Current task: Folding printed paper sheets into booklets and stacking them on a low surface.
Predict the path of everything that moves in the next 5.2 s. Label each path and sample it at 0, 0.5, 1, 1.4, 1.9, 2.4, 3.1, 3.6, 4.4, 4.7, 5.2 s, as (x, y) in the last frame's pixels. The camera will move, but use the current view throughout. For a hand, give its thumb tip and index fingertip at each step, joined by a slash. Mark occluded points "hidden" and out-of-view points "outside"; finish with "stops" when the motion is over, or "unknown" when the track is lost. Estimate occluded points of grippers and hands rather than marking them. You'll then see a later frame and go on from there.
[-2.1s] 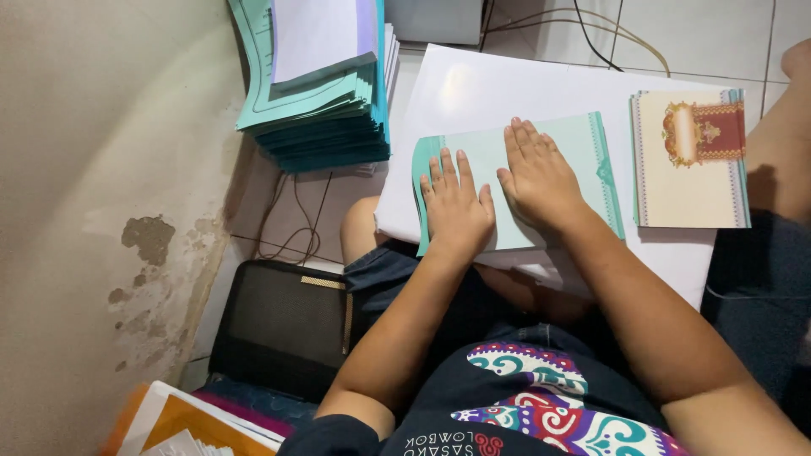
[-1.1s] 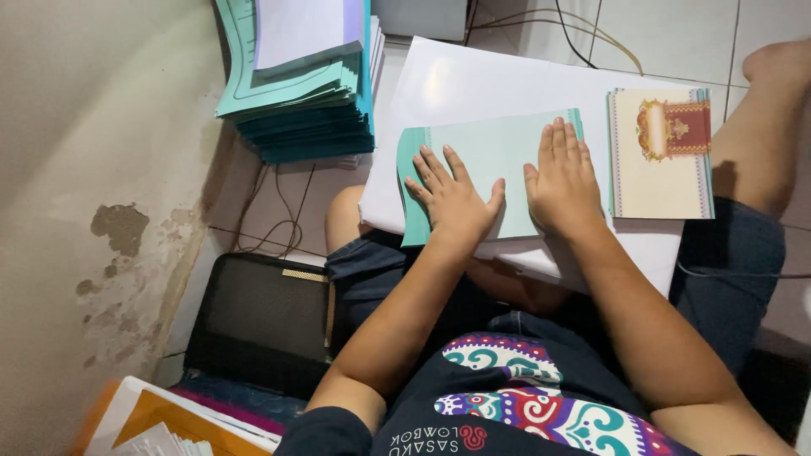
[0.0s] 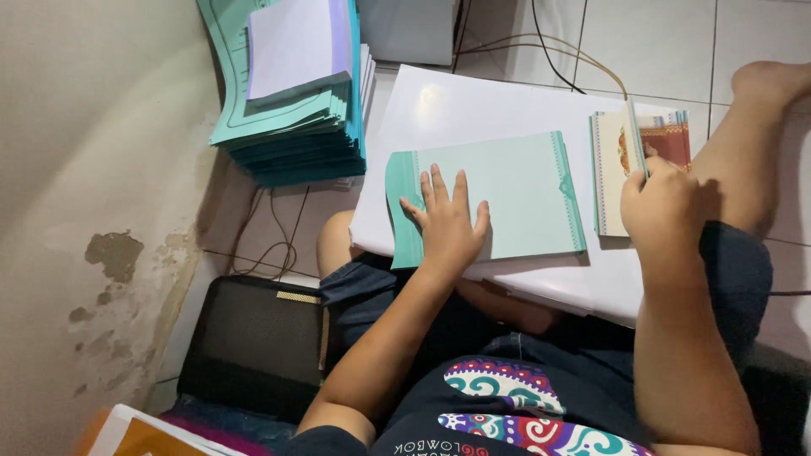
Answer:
cream and red folded card with mint inside: (636, 149) (498, 190) (505, 198) (500, 192) (494, 198) stops
left hand: (485, 207)/(462, 174) (466, 204)/(484, 197) (428, 180)/(431, 170) (440, 204)/(424, 204) (437, 212)/(414, 201) (436, 215)/(412, 202) (476, 214)/(449, 184) (463, 187)/(425, 163) (443, 189)/(407, 168) (451, 192)/(417, 166) (477, 196)/(447, 168)
right hand: (646, 175)/(652, 169) (522, 195)/(548, 171) (547, 205)/(563, 217) (552, 190)/(572, 197) (553, 196)/(573, 206) (548, 204)/(576, 174) (486, 207)/(497, 169) (489, 216)/(492, 177) (504, 210)/(550, 169) (483, 212)/(489, 175) (502, 218)/(513, 180)

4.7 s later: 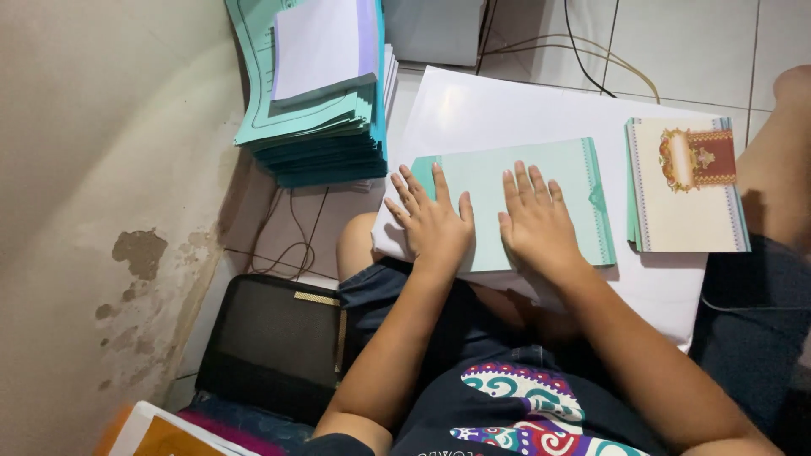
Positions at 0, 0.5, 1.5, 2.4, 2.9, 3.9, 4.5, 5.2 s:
cream and red folded card with mint inside: (688, 185) (688, 185) (694, 177) (701, 186) (557, 167) (521, 199) (516, 201) (516, 204)
left hand: (467, 194)/(433, 167) (494, 198)/(463, 169) (530, 204)/(506, 167) (529, 208)/(505, 167) (497, 207)/(516, 224) (447, 224)/(434, 205) (448, 229)/(432, 209) (446, 227)/(403, 189)
right hand: (500, 215)/(507, 177) (520, 222)/(531, 183) (625, 193)/(655, 189) (685, 255)/(677, 210) (585, 221)/(591, 204) (583, 215)/(599, 214) (578, 217)/(597, 212) (491, 238)/(506, 190)

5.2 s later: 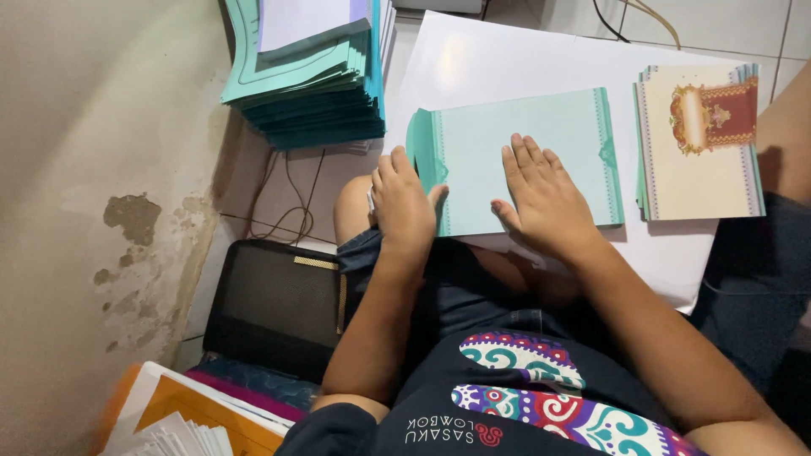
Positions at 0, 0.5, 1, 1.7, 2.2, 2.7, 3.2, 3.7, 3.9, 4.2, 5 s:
cream and red folded card with mint inside: (699, 143) (699, 143) (699, 143) (699, 143) (699, 143) (699, 143) (697, 133) (637, 105) (529, 149) (521, 158) (515, 162)
left hand: (445, 191)/(400, 151) (492, 235)/(473, 168) (490, 213)/(469, 166) (489, 149)/(444, 120) (506, 181)/(457, 135) (519, 174)/(454, 137) (516, 176)/(452, 138) (500, 176)/(495, 149) (485, 173)/(509, 171) (498, 175)/(510, 158) (448, 176)/(433, 171)
right hand: (491, 201)/(508, 151) (491, 225)/(504, 153) (495, 226)/(502, 161) (509, 165)/(515, 124) (508, 153)/(513, 111) (664, 205)/(662, 163) (692, 210)/(676, 173) (686, 161)/(704, 131) (592, 188)/(615, 140) (513, 207)/(540, 164) (575, 171)/(602, 161)

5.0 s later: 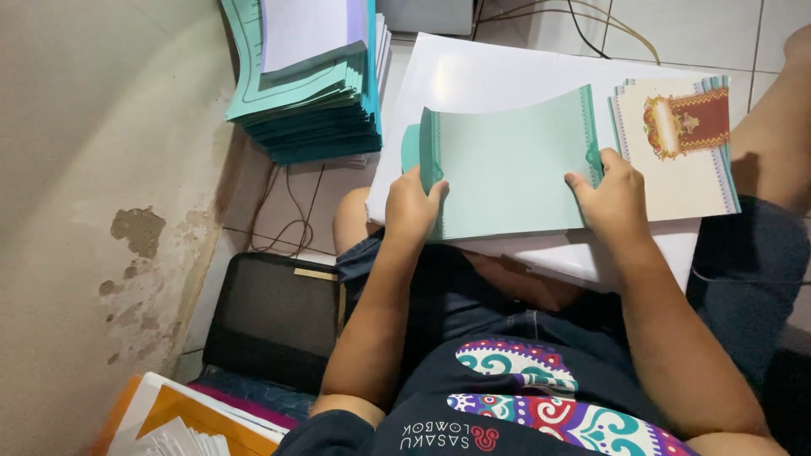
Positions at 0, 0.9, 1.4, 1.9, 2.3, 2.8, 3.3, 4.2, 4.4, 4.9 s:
cream and red folded card with mint inside: (675, 149) (675, 149) (675, 149) (675, 149) (675, 149) (675, 149) (675, 149) (680, 137) (672, 110) (495, 174)
left hand: (444, 184)/(429, 178) (447, 189)/(429, 178) (440, 188)/(393, 145) (476, 172)/(448, 139) (472, 148)/(444, 121) (475, 139)/(452, 114) (503, 176)/(484, 138) (502, 170)/(473, 128) (499, 174)/(473, 136) (474, 179)/(483, 169)
right hand: (569, 179)/(595, 169) (570, 174)/(601, 152) (499, 196)/(511, 150) (507, 188)/(511, 145) (503, 169)/(508, 128) (493, 240)/(513, 166) (507, 163)/(500, 123) (649, 142)/(655, 147) (696, 120)/(694, 124) (528, 165)/(561, 137)

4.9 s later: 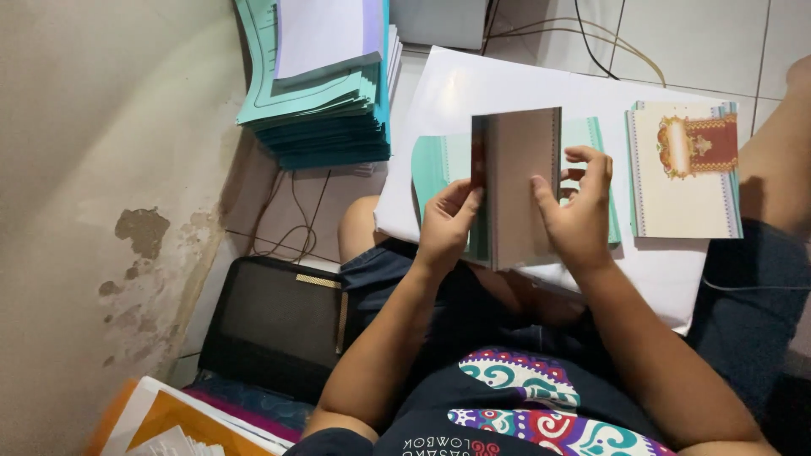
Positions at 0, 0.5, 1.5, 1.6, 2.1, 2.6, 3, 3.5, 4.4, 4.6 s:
left hand: (484, 191)/(493, 182) (465, 163)/(452, 174) (475, 195)/(438, 169) (481, 199)/(439, 171) (475, 203)/(441, 175) (424, 212)/(403, 164) (488, 175)/(456, 143) (480, 166)/(446, 140) (461, 179)/(446, 149) (468, 161)/(458, 135)
right hand: (538, 179)/(571, 153) (558, 187)/(566, 196) (595, 190)/(606, 194) (594, 189)/(605, 191) (511, 191)/(526, 152) (503, 191)/(510, 152) (504, 188)/(511, 149) (508, 205)/(512, 164) (516, 221)/(523, 180) (509, 260)/(505, 193)

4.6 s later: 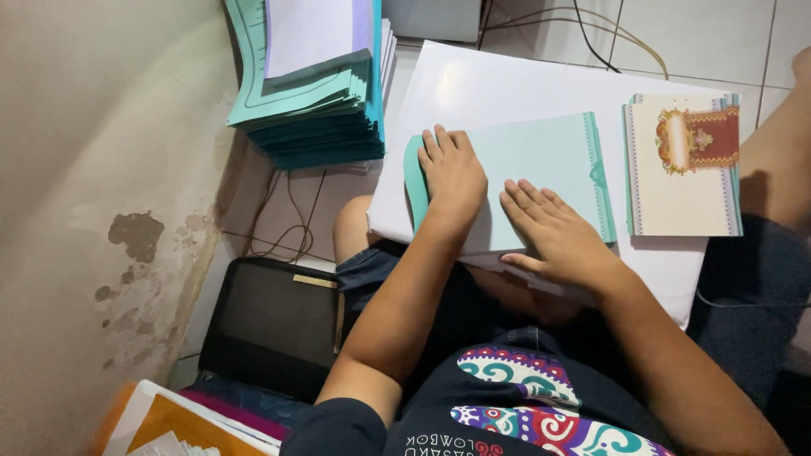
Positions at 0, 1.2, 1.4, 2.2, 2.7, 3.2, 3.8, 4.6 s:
cream and red folded card with mint inside: (683, 165) (668, 167) (668, 165) (501, 171) (495, 178) (490, 190) (519, 173) (521, 180)
cream and red folded card with mint inside: hidden hidden hidden (564, 166) (566, 171) (661, 166) (667, 163) (667, 163)
left hand: (463, 160)/(453, 134) (518, 172)/(492, 128) (517, 172)/(492, 128) (506, 183)/(519, 177) (494, 178)/(495, 200) (462, 179)/(472, 176) (448, 166)/(440, 170) (453, 174)/(441, 172)
right hand: (504, 261)/(500, 194) (614, 171)/(661, 125) (623, 163)/(644, 174) (612, 166)/(619, 142) (605, 168)/(609, 162) (628, 166)/(658, 133) (584, 174)/(596, 178) (582, 184)/(604, 171)

